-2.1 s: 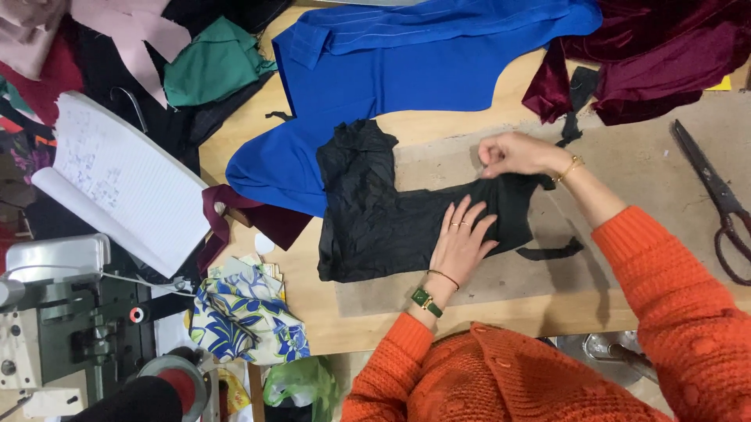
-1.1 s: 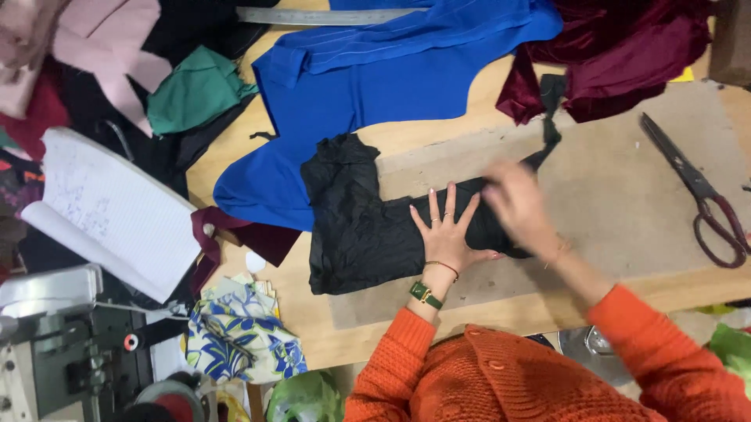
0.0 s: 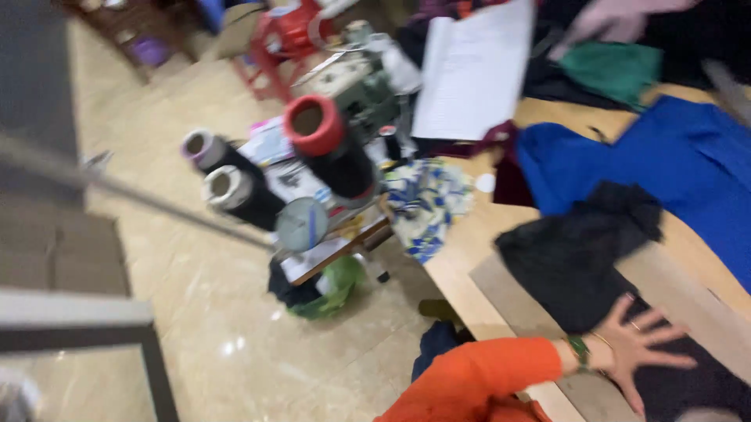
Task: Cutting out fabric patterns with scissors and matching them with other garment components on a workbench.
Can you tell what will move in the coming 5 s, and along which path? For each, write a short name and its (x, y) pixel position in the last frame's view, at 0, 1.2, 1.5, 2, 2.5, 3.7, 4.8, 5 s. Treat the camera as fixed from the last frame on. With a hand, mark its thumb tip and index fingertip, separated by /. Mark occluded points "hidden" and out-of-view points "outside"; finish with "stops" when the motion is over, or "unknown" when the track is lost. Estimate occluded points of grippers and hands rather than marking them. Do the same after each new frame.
black fabric piece: (604, 299) (602, 316) stops
blue chalk-marked bodice panel: (698, 170) (698, 170) (698, 170) (698, 170) (698, 170) (698, 170) outside outside
left hand: (635, 419)/(691, 362) (644, 320)/(643, 314) (654, 323)/(664, 307) (659, 318)/(665, 308) (650, 297)/(663, 292) (710, 277)/(720, 259) outside outside
right hand: (695, 356)/(730, 328) (625, 338)/(667, 325) (626, 337)/(666, 325) (628, 336)/(683, 330) (627, 337)/(683, 332) outside outside outside

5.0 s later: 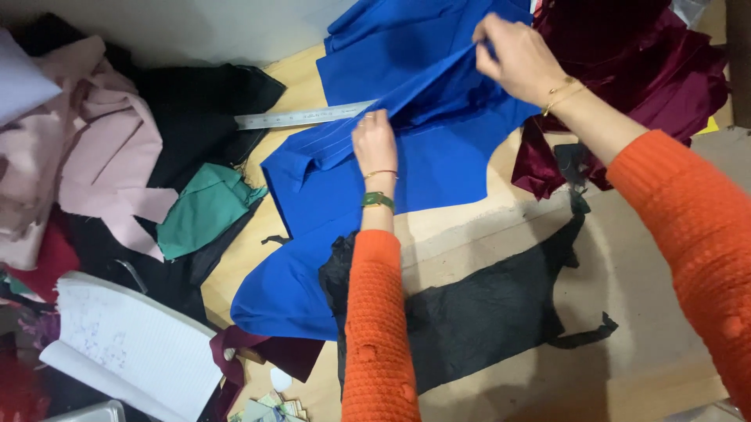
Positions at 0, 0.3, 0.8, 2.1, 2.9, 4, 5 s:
blue chalk-marked bodice panel: (413, 135) (409, 73) (363, 77) (399, 319) (410, 324) (414, 332) (410, 321)
left hand: (381, 121)/(386, 114) (312, 112)/(309, 102) (130, 88)/(156, 90) (304, 372)/(302, 370) (293, 417)/(302, 402) (323, 416)/(299, 405) (330, 417)/(306, 414)
right hand: (484, 47)/(479, 39) outside (531, 33)/(538, 24) (519, 298)/(508, 292) (522, 356)/(511, 346) (546, 343)/(546, 331) (554, 300)/(551, 291)

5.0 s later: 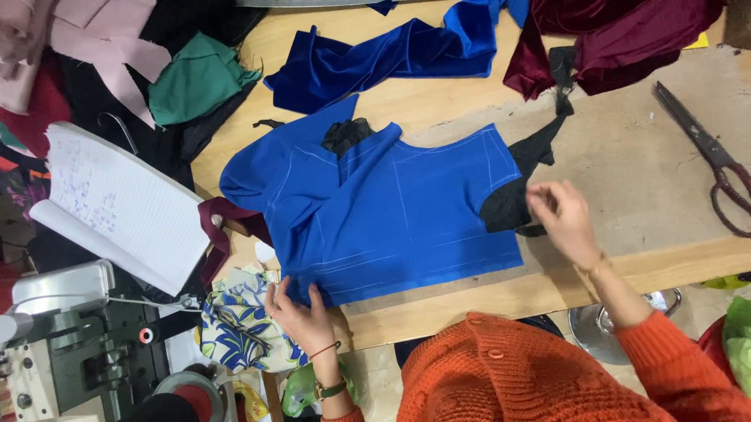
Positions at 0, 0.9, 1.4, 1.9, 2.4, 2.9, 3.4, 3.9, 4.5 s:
left hand: (309, 286)/(287, 280) (492, 244)/(474, 202) (492, 244)/(478, 203) (526, 201)/(513, 158) (519, 183)/(505, 151) (515, 186)/(509, 154) (482, 170)/(481, 165) (477, 173)/(476, 172) (542, 198)/(521, 155)
right hand: (529, 198)/(528, 191) (518, 164)/(524, 170) (514, 167)/(520, 167) (600, 184)/(609, 174) (583, 181)/(589, 163) (577, 141)/(581, 114) (526, 185)/(517, 162) (524, 164)/(517, 142) (587, 146)/(592, 108)

